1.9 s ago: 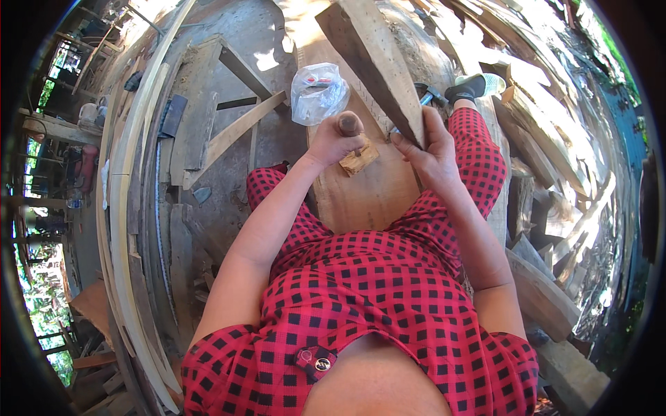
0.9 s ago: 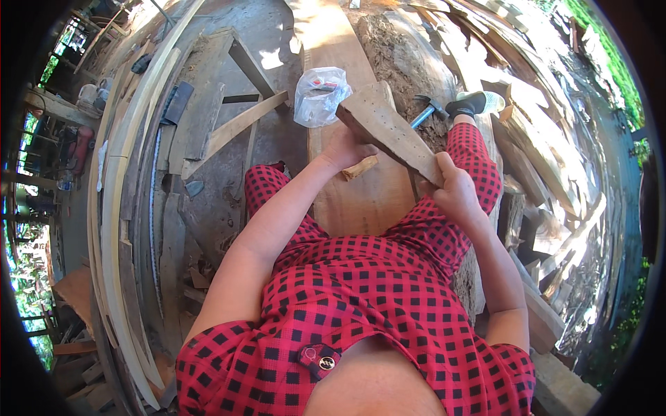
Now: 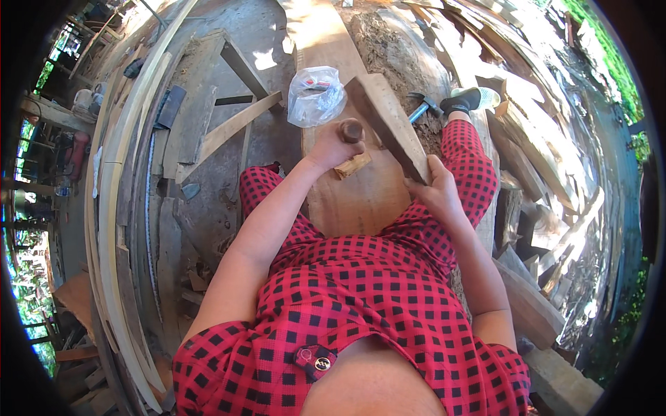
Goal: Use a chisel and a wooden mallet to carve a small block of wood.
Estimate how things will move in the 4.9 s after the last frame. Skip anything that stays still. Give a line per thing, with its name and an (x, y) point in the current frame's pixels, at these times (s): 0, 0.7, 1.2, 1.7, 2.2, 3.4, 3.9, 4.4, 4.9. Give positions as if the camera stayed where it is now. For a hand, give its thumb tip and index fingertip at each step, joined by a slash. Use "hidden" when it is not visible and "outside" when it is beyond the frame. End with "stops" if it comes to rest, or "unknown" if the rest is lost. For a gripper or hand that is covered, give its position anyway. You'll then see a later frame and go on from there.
wooden-handled chisel: (352, 133) (301, 160) (296, 162) (307, 159) (308, 159) (348, 118) (352, 117) (351, 115) (363, 120)
flat wooden mallet: (390, 125) (373, 158) (275, 137) (280, 145) (289, 134) (372, 154) (373, 154) (374, 152) (393, 104)
left hand: (359, 145)/(358, 138) (295, 149)/(292, 152) (300, 147)/(295, 148) (301, 146)/(296, 149) (302, 146)/(298, 147) (365, 123)/(351, 118) (369, 123)/(356, 118) (369, 121)/(356, 115) (373, 127)/(363, 122)
right hand: (407, 182)/(420, 172) (375, 189)/(384, 188) (337, 160)/(347, 141) (329, 139)/(319, 123) (343, 137)/(339, 121) (376, 185)/(384, 184) (375, 185)/(385, 185) (377, 182)/(386, 183) (424, 157)/(435, 143)

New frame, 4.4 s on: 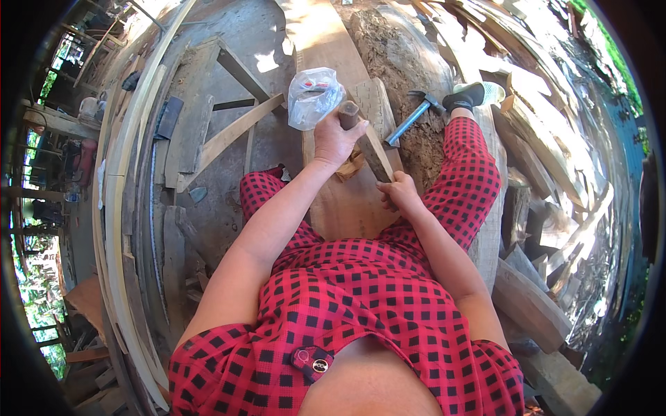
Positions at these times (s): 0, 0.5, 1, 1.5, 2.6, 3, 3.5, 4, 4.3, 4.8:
wooden-handled chisel: (349, 118) (362, 122) (366, 124) (374, 123) (381, 128) (306, 154) (300, 165) stops
flat wooden mallet: (375, 154) (389, 106) (396, 120) (413, 99) (410, 122) (400, 147) (390, 149) (384, 150) (377, 131) (268, 144)
left hand: (367, 124)/(354, 117) (372, 130)/(362, 124) (378, 132)/(367, 125) (383, 136)/(373, 127) (386, 139)/(378, 128) (310, 149)/(306, 146) (295, 161)/(291, 157) (298, 162)/(295, 157) (301, 158)/(297, 154) (307, 155)/(302, 152)
right hand: (378, 185)/(388, 185) (423, 161)/(434, 146) (433, 163)/(443, 155) (437, 158)/(447, 149) (428, 175)/(442, 171) (403, 188)/(412, 189) (392, 188)/(401, 189) (391, 190)/(401, 190) (389, 176)/(401, 175) (316, 145)/(308, 129)

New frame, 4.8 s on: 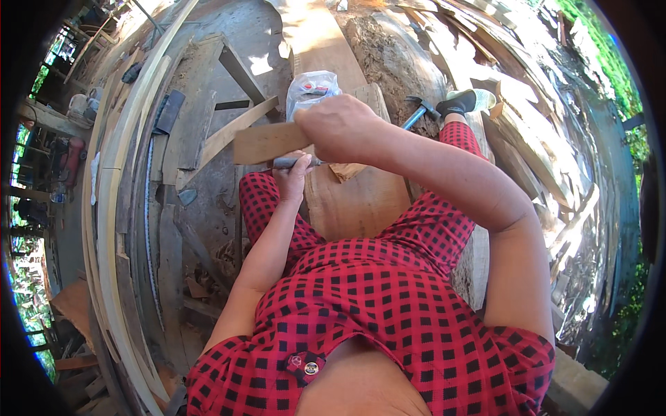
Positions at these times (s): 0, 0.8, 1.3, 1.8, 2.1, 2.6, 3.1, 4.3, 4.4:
wooden-handled chisel: (300, 162) (301, 159) (301, 155) (310, 145) (320, 121) (334, 131) (334, 130) (358, 132) (357, 131)
flat wooden mallet: (277, 141) (266, 136) (247, 115) (347, 115) (388, 139) (383, 137) (383, 137) (405, 115) (409, 108)
left hand: (307, 156)/(301, 153) (296, 155)/(292, 152) (298, 149)/(295, 147) (314, 151)/(313, 138) (330, 133)/(332, 119) (347, 144)/(345, 134) (344, 143)/(342, 134) (362, 149)/(359, 141) (361, 149)/(359, 141)
right hand: (325, 143)/(317, 127) (311, 132)/(300, 116) (315, 121)/(306, 106) (369, 156)/(374, 149) (393, 174)/(398, 176) (389, 172)/(394, 174) (389, 172)/(395, 175) (428, 169)/(436, 155) (432, 165)/(440, 151)

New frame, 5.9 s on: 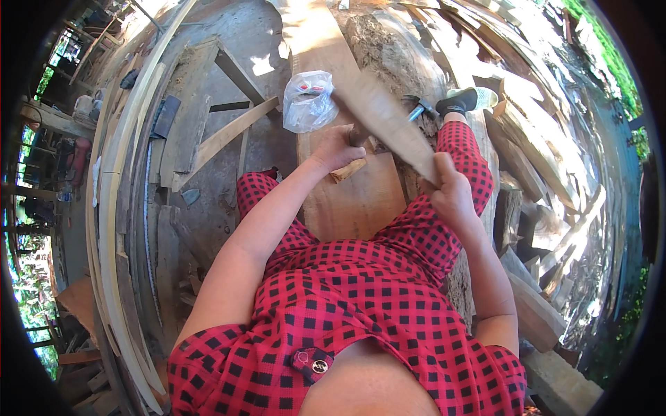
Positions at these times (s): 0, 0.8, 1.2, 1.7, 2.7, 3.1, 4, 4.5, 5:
wooden-handled chisel: (357, 137) (295, 160) (315, 139) (329, 132) (357, 120) (356, 119) (360, 120) (310, 138) (299, 159)
flat wooden mallet: (389, 125) (373, 156) (373, 155) (373, 136) (399, 84) (392, 95) (421, 80) (409, 118) (375, 144)
left hand: (361, 152)/(360, 142) (297, 150)/(294, 151) (328, 133)/(322, 135) (348, 135)/(334, 136) (366, 131)/(356, 127) (365, 130)/(356, 127) (369, 131)/(359, 125) (324, 135)/(319, 137) (301, 153)/(297, 151)
right hand: (424, 181)/(434, 162) (379, 187)/(385, 191) (379, 185)/(385, 192) (383, 174)/(389, 180) (425, 145)/(441, 138) (422, 152)/(436, 143) (426, 148)/(439, 143) (406, 161)/(411, 163) (382, 181)/(388, 184)

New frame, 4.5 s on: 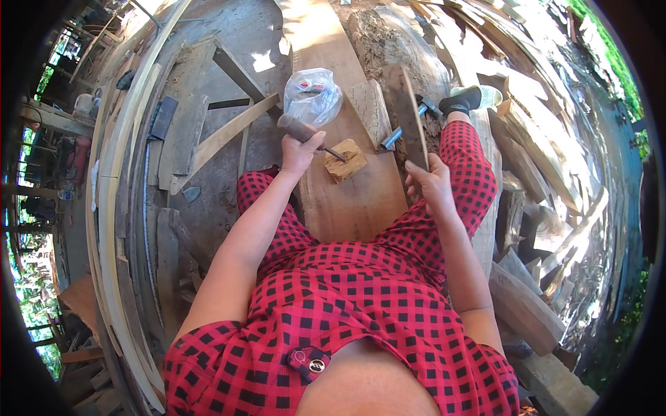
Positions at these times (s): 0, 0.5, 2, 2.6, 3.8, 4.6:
wooden-handled chisel: (310, 138) (298, 160) (300, 154) (300, 156) (313, 156) (300, 149)
flat wooden mallet: (411, 120) (377, 145) (375, 143) (371, 146) (297, 140) (356, 106)
left hand: (324, 136)/(319, 137) (300, 155)/(297, 152) (310, 150)/(304, 147) (315, 153)/(309, 149) (317, 150)/(310, 144) (309, 145)/(305, 143)
right hand: (407, 164)/(413, 166) (383, 183)/(389, 186) (384, 178)/(390, 183) (382, 180)/(389, 185) (339, 159)/(353, 139) (379, 152)/(391, 157)

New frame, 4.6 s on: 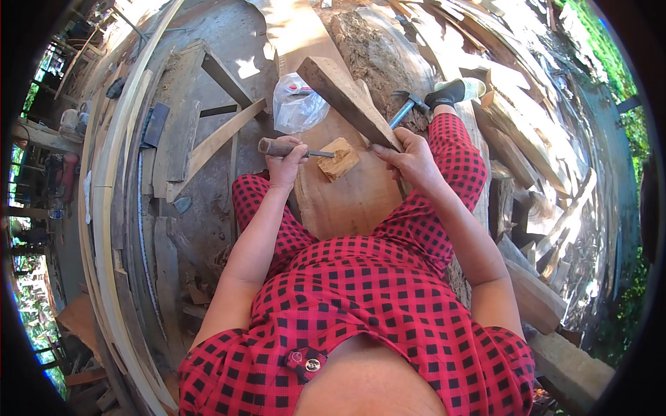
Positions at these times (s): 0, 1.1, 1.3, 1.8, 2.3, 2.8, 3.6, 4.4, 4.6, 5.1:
wooden-handled chisel: (295, 150) (304, 144) (308, 145) (302, 148) (302, 147) (292, 153) stops
flat wooden mallet: (350, 103) (291, 111) (288, 116) (307, 121) (290, 123) (271, 113) (289, 105) (239, 124) (286, 131) (295, 119)
left hand: (303, 145)/(299, 143) (318, 144)/(311, 138) (319, 143)/(313, 138) (310, 146)/(304, 144) (310, 146)/(306, 142) (301, 149)/(296, 147) (295, 148)/(291, 147) (303, 149)/(297, 146) stops
right hand: (375, 146)/(385, 151) (356, 132)/(362, 114) (363, 139)/(364, 121) (356, 134)/(363, 119) (352, 132)/(348, 117) (351, 133)/(348, 114) (351, 131)/(363, 112) (320, 128)/(316, 110) (337, 137)/(332, 120) (340, 133)/(343, 118)

